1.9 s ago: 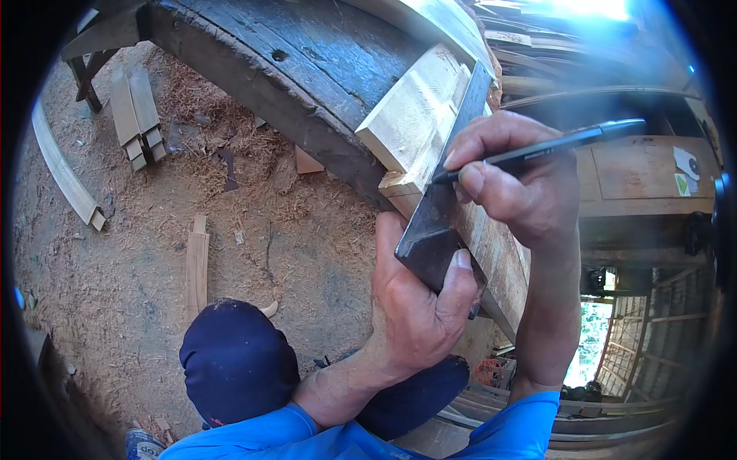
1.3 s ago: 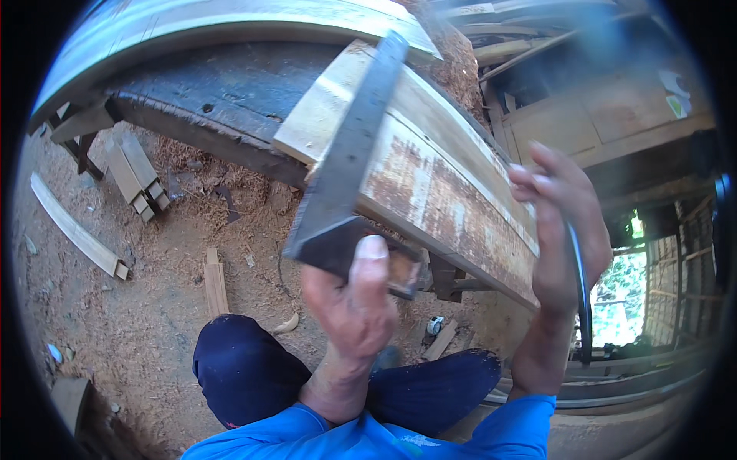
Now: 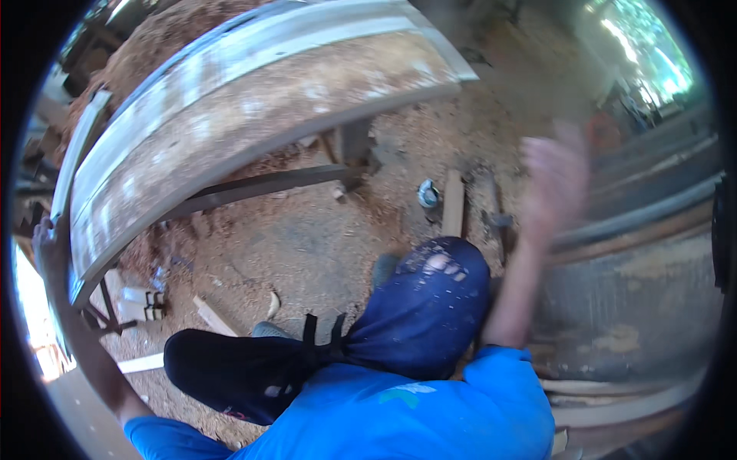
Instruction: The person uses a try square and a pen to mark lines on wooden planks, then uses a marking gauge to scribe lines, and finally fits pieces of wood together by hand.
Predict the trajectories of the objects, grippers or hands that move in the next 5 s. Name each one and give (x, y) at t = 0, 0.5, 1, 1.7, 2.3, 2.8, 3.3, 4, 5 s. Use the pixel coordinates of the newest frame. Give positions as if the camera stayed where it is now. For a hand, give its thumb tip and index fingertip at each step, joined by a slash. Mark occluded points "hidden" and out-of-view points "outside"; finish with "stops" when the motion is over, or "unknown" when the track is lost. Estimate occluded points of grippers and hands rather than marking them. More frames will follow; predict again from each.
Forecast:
wide wooden panel: (242, 115) (242, 115) (242, 115) (242, 115) (242, 115) (242, 115) (242, 115) (242, 115) (301, 147)
wooden marking gauge: (497, 221) (518, 203) (562, 160) (612, 236) (481, 126) (476, 107) (457, 139) (584, 16) (465, 101)
left hand: (60, 220)/(50, 223) (229, 83)/(229, 34) (437, 54)/(435, 50) (485, 216)/(526, 177) (377, 99)/(404, 82) (403, 90)/(434, 79) (394, 111)/(408, 91) (511, 31)/(536, 25) (379, 12)/outside
right hand: (549, 158)/(555, 136) (496, 216)/(509, 208) (577, 164)/(578, 160) (550, 254)/(643, 263) (450, 113)/(531, 117) (426, 132)/(511, 123) (476, 161)/(511, 143) (570, 236)/(517, 154) (459, 82)/(514, 128)

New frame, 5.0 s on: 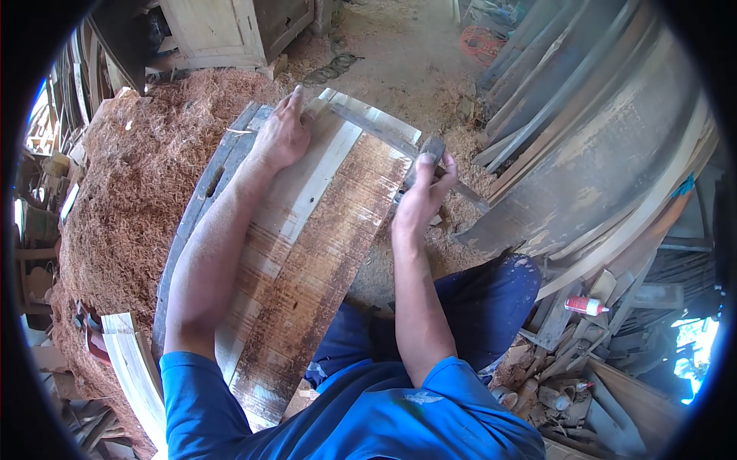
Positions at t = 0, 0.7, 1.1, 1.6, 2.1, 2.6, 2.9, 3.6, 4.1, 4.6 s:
wide wooden panel: (302, 236) (314, 236) (313, 238) (319, 232) (318, 228) (296, 224) (296, 243) (303, 227) (304, 224) (314, 227)
wooden marking gauge: (424, 161) (429, 149) (425, 170) (430, 146) (430, 145) (434, 163) (414, 212) (396, 173) (412, 138) (402, 184)
left hand: (312, 114)/(304, 97) (313, 119)/(303, 111) (312, 121)/(303, 117) (305, 117)/(296, 110) (309, 115)/(297, 113) (299, 92)/(284, 91) (279, 122)/(274, 116) (281, 92)/(271, 109) (291, 89)/(278, 116) (286, 89)/(277, 116)
right hand: (416, 153)/(450, 150) (424, 148)/(445, 137) (426, 166)/(443, 153) (427, 143)/(447, 134) (429, 136)/(448, 130) (446, 146)/(461, 139) (424, 202)/(438, 186) (393, 163)/(413, 147) (410, 135)/(420, 128) (393, 161)/(417, 144)

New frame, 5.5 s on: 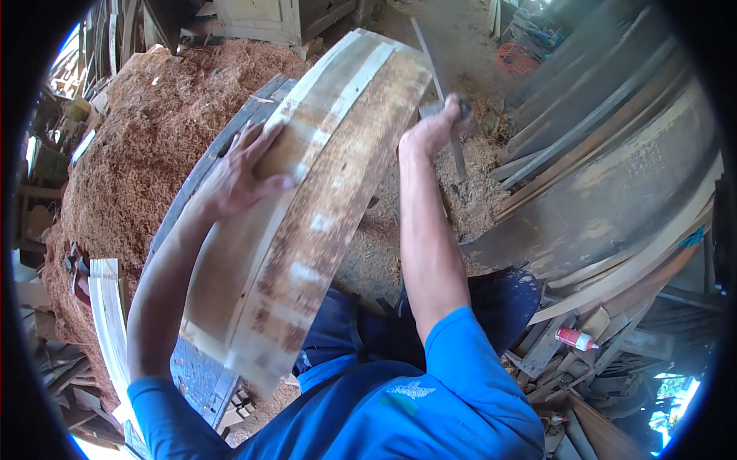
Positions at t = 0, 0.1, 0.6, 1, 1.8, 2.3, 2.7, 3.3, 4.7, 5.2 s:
wide wooden panel: (302, 195) (303, 195) (330, 176) (332, 166) (328, 178) (332, 180) (330, 177) (334, 157) (335, 186) (329, 183)
wooden marking gauge: (446, 113) (450, 102) (397, 253) (419, 211) (414, 162) (405, 211) (416, 174) (396, 264) (411, 255) (402, 263)
left hand: (294, 183)/(276, 119) (312, 158)/(291, 102) (313, 106)/(312, 81) (298, 100)/(290, 80) (295, 110)/(301, 88) (296, 101)/(300, 84) (292, 99)/(296, 82) (316, 82)/(313, 69) (315, 81)/(308, 69) (309, 83)/(304, 72)
right hand: (460, 94)/(465, 98) (468, 85)/(469, 90) (394, 258)/(414, 220) (408, 217)/(433, 188) (406, 169)/(421, 147) (399, 205)/(419, 175) (400, 178)/(421, 155) (391, 272)/(411, 230) (405, 270)/(420, 226) (406, 272)/(423, 225)

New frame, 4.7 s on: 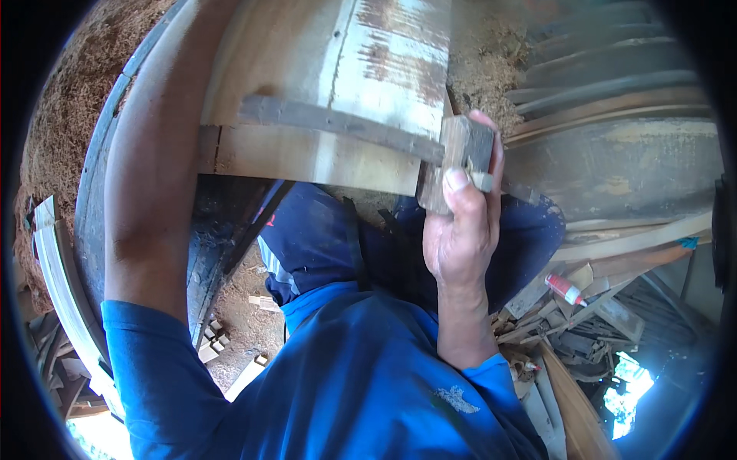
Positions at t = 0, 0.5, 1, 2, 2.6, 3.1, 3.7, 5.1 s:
wide wooden panel: (334, 63) (325, 60) (357, 16) (439, 43) (418, 16) (318, 33) (75, 123) (278, 118)
wooden marking gauge: (458, 155) (443, 166) (483, 34) (514, 28) (520, 43) (514, 34) hidden (443, 85)
right hand: (453, 177)/(470, 118) (455, 181)/(472, 118) (501, 12)/(497, 14) (498, 17)/(515, 16) (502, 53)/(544, 22) (509, 53)/(511, 4) unknown

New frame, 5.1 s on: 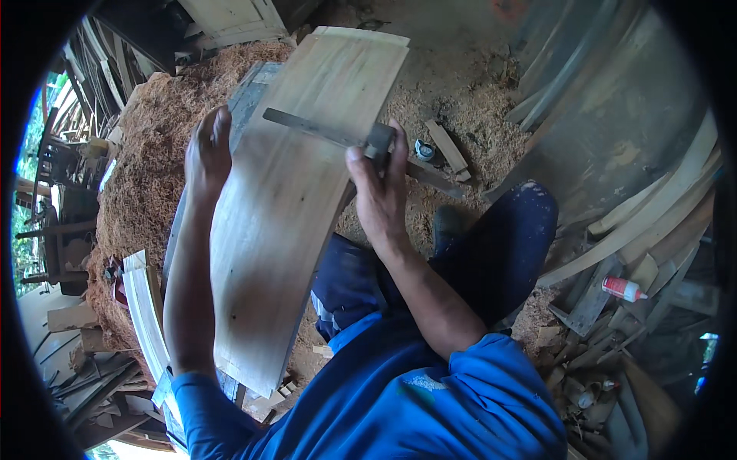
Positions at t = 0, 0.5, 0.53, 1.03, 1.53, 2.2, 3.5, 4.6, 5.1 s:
wide wooden panel: (294, 195) (311, 208) (313, 208) (312, 205) (313, 202) (324, 178) (289, 209) (301, 214) (301, 210)
wooden marking gauge: (374, 146) (398, 126) (401, 130) (395, 152) (389, 154) (427, 58) hidden (364, 208) (368, 199)
left hand: (232, 118)/(232, 112) (254, 79)/(269, 97) (254, 77)/(270, 95) (253, 75)/(267, 107) (257, 78)/(268, 107) (285, 93)/(278, 101) (274, 150)/(254, 109) (251, 124)/(263, 116) (249, 126)/(263, 115)
right hand: (361, 147)/(398, 124) (379, 127)/(415, 110) (380, 123)/(414, 108) (377, 134)/(410, 114) (372, 141)/(407, 118) (412, 49)/(433, 43) (400, 50)/(442, 52) (347, 229)/(370, 196) (350, 218)/(389, 180)

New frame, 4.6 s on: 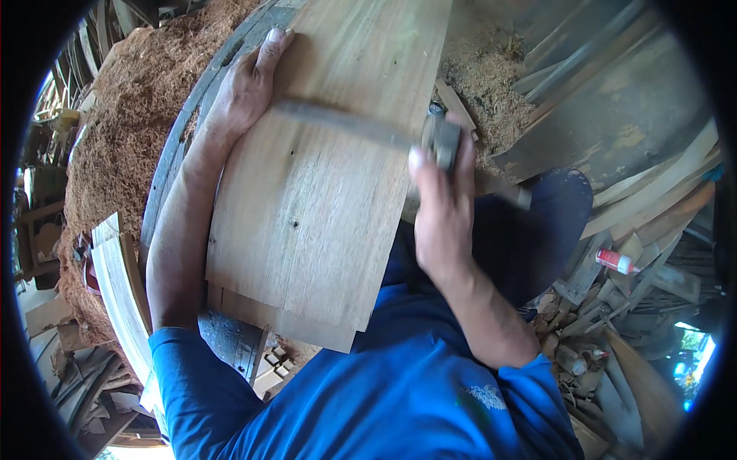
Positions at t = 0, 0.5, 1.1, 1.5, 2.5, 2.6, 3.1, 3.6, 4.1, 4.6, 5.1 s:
wide wooden panel: (328, 155) (329, 150) (334, 70) (313, 81) (342, 128) (343, 129) (345, 132) (342, 126) (327, 92) (357, 84) (342, 56)
wooden marking gauge: (435, 144) (441, 133) (450, 20) (487, 151) (442, 177) (446, 177) (440, 158) (442, 193) (519, 220) (532, 163) (452, 106)
left hand: (283, 36)/(287, 39) (280, 38)/(287, 37) outside/(293, 0) (268, 55)/(271, 29) (276, 85)/(261, 62) (277, 85)/(258, 61) (275, 84)/(256, 61) (275, 82)/(264, 69) (267, 82)/(251, 51) (406, 243)/(382, 170) (384, 198)/(384, 162)
right hand: (415, 167)/(439, 132) (423, 152)/(460, 116) (445, 15)/(466, 10) (483, 142)/(481, 119) (439, 174)/(449, 132) (438, 178)/(448, 136) (433, 189)/(444, 144) (427, 200)/(457, 141) (520, 237)/(533, 191) (525, 165)/(538, 145) (443, 117)/(457, 94)

